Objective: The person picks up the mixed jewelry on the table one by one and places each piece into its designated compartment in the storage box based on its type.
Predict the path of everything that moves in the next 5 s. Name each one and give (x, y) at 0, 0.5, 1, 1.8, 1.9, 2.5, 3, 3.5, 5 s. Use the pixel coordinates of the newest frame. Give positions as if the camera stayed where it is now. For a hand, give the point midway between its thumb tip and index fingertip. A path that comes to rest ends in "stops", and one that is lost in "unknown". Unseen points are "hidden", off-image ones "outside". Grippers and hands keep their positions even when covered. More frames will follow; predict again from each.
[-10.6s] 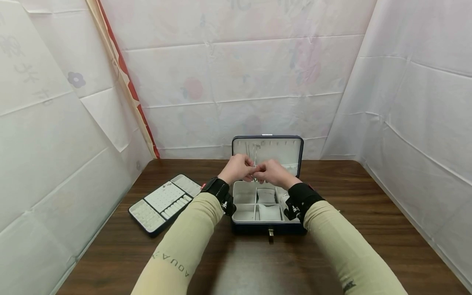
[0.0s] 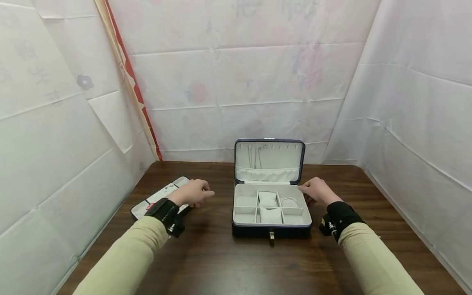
left hand: (205, 196) (170, 198) (146, 206) (134, 220) (134, 222) (133, 223) (133, 223) (133, 224) (132, 216)

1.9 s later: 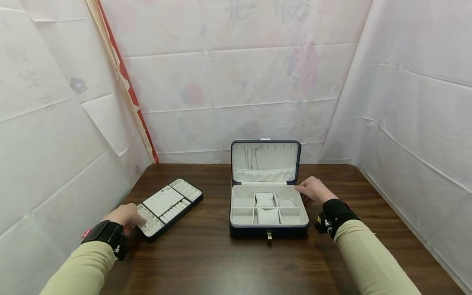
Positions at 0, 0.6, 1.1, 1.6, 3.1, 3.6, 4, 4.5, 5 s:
navy jewelry tray with white compartments: (166, 206) (166, 206) (166, 206) (166, 206) (166, 202) (166, 201) (166, 202) (171, 198) (177, 193)
left hand: (130, 225) (129, 227) (129, 227) (129, 228) (128, 219) (128, 215) (126, 215) (130, 211) (135, 202)

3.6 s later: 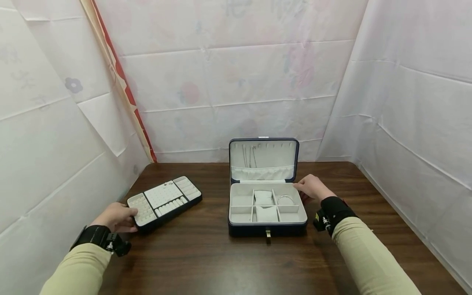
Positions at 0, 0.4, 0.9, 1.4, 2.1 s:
navy jewelry tray with white compartments: (164, 201) (165, 201) (170, 197) (176, 193) (182, 194)
left hand: (127, 215) (125, 215) (129, 211) (133, 202) (142, 199)

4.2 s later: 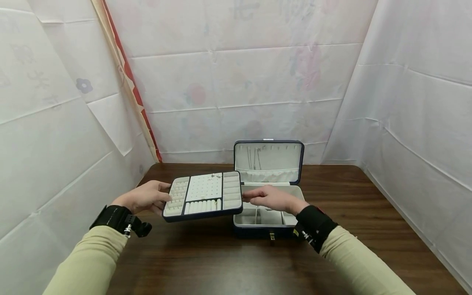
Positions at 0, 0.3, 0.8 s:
right hand: (239, 199) (239, 198) (247, 191)

